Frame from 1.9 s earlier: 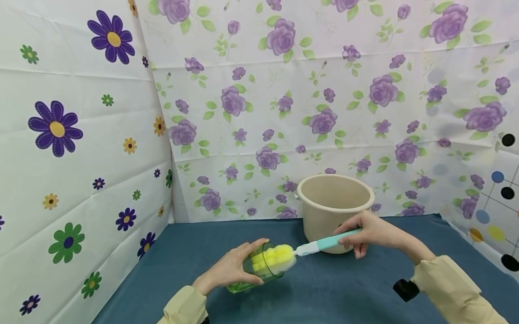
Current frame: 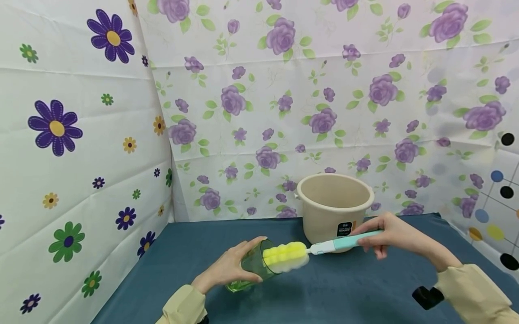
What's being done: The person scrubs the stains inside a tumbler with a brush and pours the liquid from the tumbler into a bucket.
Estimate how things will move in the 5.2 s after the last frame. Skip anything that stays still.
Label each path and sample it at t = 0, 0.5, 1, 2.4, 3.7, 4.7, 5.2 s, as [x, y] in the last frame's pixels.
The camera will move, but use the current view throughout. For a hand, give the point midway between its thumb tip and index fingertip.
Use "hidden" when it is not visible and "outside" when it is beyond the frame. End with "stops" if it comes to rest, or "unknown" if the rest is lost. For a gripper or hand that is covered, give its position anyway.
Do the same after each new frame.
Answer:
yellow sponge brush with teal handle: [323, 248] [337, 241] [365, 248] hidden [381, 280] stops
right hand: [352, 235] [369, 232] [396, 242] unknown

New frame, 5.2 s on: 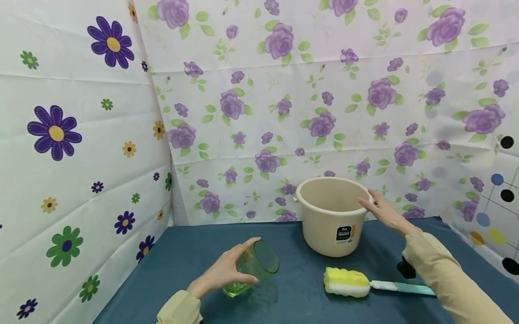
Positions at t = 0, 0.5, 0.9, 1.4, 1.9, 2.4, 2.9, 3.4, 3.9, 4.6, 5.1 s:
green translucent tumbler: [251, 268] [251, 265] [259, 244] [270, 222] [276, 206] [283, 183] [297, 166] [300, 167] [284, 183] [278, 216] [278, 241]
left hand: [255, 253] [256, 249] [263, 229] [273, 206] [281, 190] [298, 178] [311, 173] [314, 172] [296, 176] [276, 201] [273, 225]

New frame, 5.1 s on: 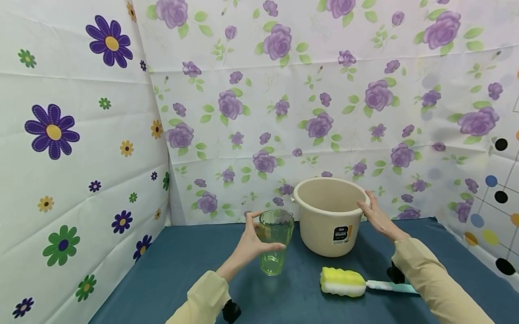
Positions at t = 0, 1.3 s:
green translucent tumbler: [275, 241] [274, 265]
left hand: [270, 225] [268, 246]

